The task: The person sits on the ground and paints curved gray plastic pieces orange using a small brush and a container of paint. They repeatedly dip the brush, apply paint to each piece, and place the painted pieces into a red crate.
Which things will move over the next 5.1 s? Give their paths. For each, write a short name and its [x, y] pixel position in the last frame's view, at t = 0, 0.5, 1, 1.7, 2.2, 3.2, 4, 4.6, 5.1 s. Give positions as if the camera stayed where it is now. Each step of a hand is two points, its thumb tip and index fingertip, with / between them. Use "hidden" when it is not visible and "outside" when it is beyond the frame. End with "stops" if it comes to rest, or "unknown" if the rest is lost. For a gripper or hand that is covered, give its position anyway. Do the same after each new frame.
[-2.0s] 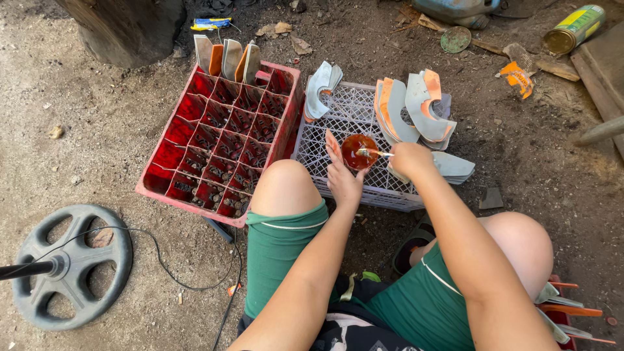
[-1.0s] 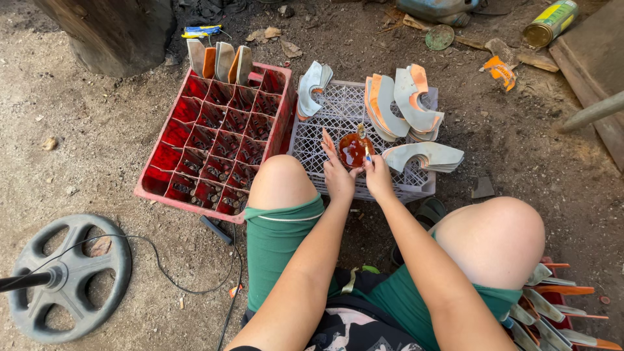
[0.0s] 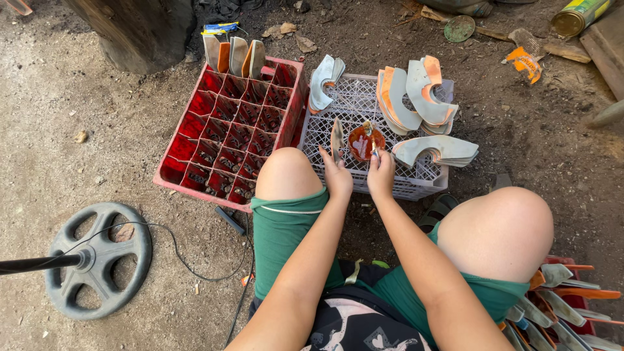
curved gray and orange plastic piece: [336, 140] [342, 134] [337, 131] [329, 106] [345, 105] [352, 103] [354, 103] [351, 100] [357, 105]
blue and white toothbrush: [373, 145] [376, 147] [368, 149] [389, 138] [390, 123] [384, 124] [378, 120] [383, 119] [408, 112]
left hand: [341, 163]/[318, 146] [351, 155]/[329, 143] [345, 150]/[324, 140] [326, 120]/[324, 114] [329, 111]/[335, 116] [334, 110]/[340, 117] [317, 108]/[341, 116] [318, 106]/[334, 113] [348, 118]/[345, 118]
right hand: [374, 156]/[376, 153] [374, 160]/[377, 156] [369, 164]/[372, 160] [394, 149]/[397, 146] [398, 138]/[398, 133] [392, 130]/[393, 126] [385, 132]/[386, 128] [391, 129]/[393, 124] [414, 122]/[414, 121]

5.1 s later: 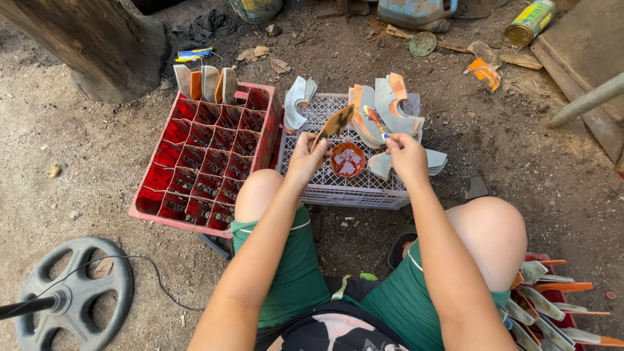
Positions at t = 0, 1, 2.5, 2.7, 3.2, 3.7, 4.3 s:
curved gray and orange plastic piece: [332, 126] [340, 128] [350, 127] [351, 128] [352, 128] [349, 129] [339, 123]
blue and white toothbrush: [382, 130] [367, 138] [375, 134] [384, 125] [394, 128] [356, 147] [369, 137]
left hand: [324, 139]/[322, 138] [330, 156]/[325, 134] [335, 156]/[331, 138] [335, 157]/[332, 140] [335, 160]/[329, 137] [334, 158]/[331, 137] [329, 150]/[320, 131]
right hand: [389, 139]/[388, 138] [374, 145]/[376, 141] [379, 146]/[378, 142] [388, 141]/[387, 137] [395, 138]/[397, 135] [373, 150]/[373, 142] [375, 149]/[375, 144]

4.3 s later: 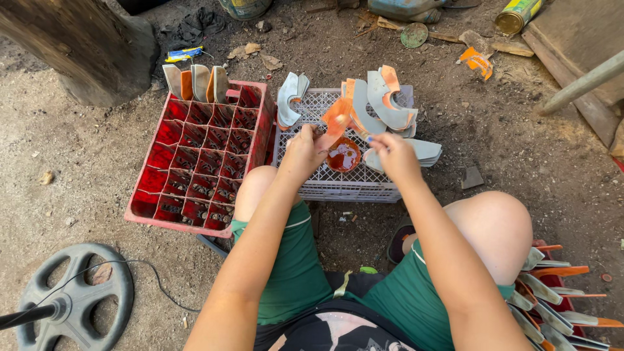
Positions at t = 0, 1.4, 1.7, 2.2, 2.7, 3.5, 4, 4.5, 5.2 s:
curved gray and orange plastic piece: [334, 123] [324, 116] [312, 113] [324, 118] [314, 110] [329, 104] [328, 107] [308, 104] [346, 108]
blue and white toothbrush: [365, 136] [362, 144] [368, 124] [335, 140] [335, 143] [358, 149] [348, 151] [373, 120] [399, 107]
left hand: [326, 150]/[316, 131] [321, 142]/[305, 127] [297, 125]/[307, 124] [298, 120]/[314, 129] [288, 120]/[304, 124] [316, 124]/[312, 124] [318, 126]/[312, 127] [290, 126]/[304, 120] [264, 114]/[266, 116]
right hand: [371, 147]/[371, 142] [375, 150]/[369, 146] [376, 135]/[373, 130] [342, 150]/[342, 144] [350, 147]/[345, 144] [362, 147]/[351, 150] [354, 150]/[344, 156] [389, 127]/[361, 127] [384, 122]/[389, 116]

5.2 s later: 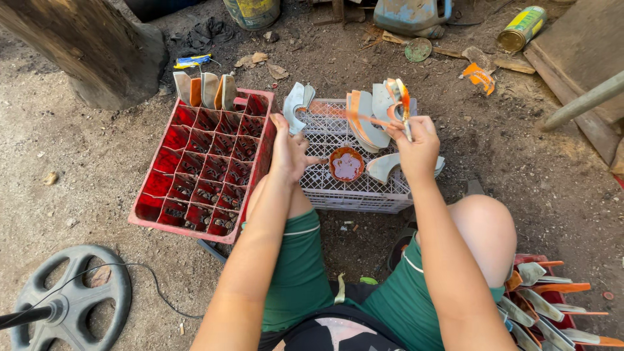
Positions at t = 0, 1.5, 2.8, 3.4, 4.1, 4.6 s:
curved gray and orange plastic piece: [353, 115] [338, 159] [339, 168] stops
blue and white toothbrush: [405, 116] [399, 122] [364, 157] [365, 154] [377, 143] [372, 146]
left hand: [273, 119]/[274, 121] [323, 150]/[339, 144] [330, 156]/[342, 149] [332, 157]/[344, 154] stops
right hand: [389, 130]/[395, 125] [392, 139]/[394, 132] [378, 160]/[375, 151] [377, 156]/[376, 147] [379, 158]/[379, 149] [372, 160]/[375, 152]

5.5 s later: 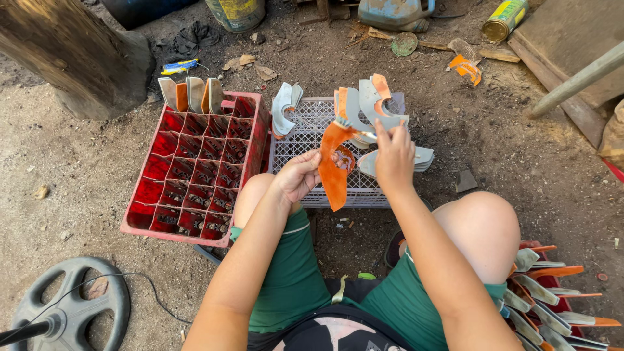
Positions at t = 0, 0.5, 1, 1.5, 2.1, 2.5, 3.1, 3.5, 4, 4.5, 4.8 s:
curved gray and orange plastic piece: [331, 166] [327, 162] [328, 159] [327, 145] [319, 138] [324, 146] [328, 148] [321, 146] stops
blue and white toothbrush: [369, 135] [362, 141] [361, 145] [370, 133] [354, 145] [365, 137] [361, 138] [361, 144] [351, 155] [353, 155] [356, 154]
left hand: [319, 154]/[332, 151] [315, 153]/[329, 149] [317, 154]/[330, 148] [326, 163]/[326, 144] [320, 153]/[318, 133] [326, 159]/[323, 144] [328, 157]/[328, 146] [323, 159]/[320, 150] [323, 152]/[325, 138] [321, 151]/[324, 136] [320, 151]/[325, 133]
right hand: [383, 143]/[379, 123] [368, 154]/[367, 151] [373, 150]/[371, 144] [373, 146]/[376, 148] [360, 153]/[366, 153] [360, 149]/[370, 141] [366, 145]/[372, 143] [375, 148]/[375, 144] [367, 154]/[363, 152] [371, 153]/[368, 153] [373, 151]/[370, 151]

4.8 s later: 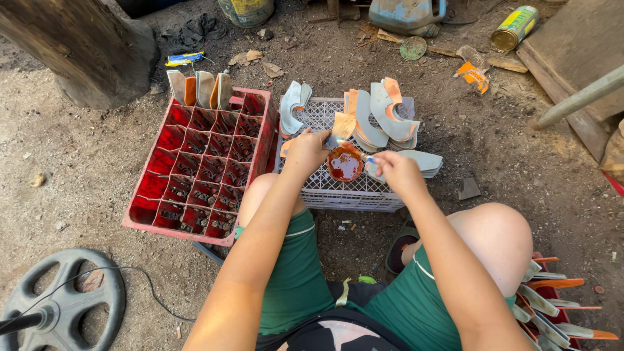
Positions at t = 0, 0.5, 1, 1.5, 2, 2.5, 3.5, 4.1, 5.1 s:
blue and white toothbrush: [364, 156] [369, 147] [366, 158] [370, 155] [359, 160] [380, 143] [376, 145] [382, 149] [370, 148]
left hand: [327, 150]/[332, 133] [331, 160]/[340, 144] [316, 151]/[320, 150] [317, 152]/[320, 155] [323, 150]/[330, 141] [325, 155]/[336, 142] [328, 152]/[338, 145] [321, 153]/[332, 137] [329, 153]/[334, 135]
right hand: [381, 154]/[377, 153] [381, 152]/[377, 153] [378, 161]/[377, 162] [382, 159]/[382, 160] [379, 161]/[375, 157] [393, 148]/[391, 146] [388, 149]/[387, 149] [391, 153]/[390, 155] [382, 155]/[382, 152]

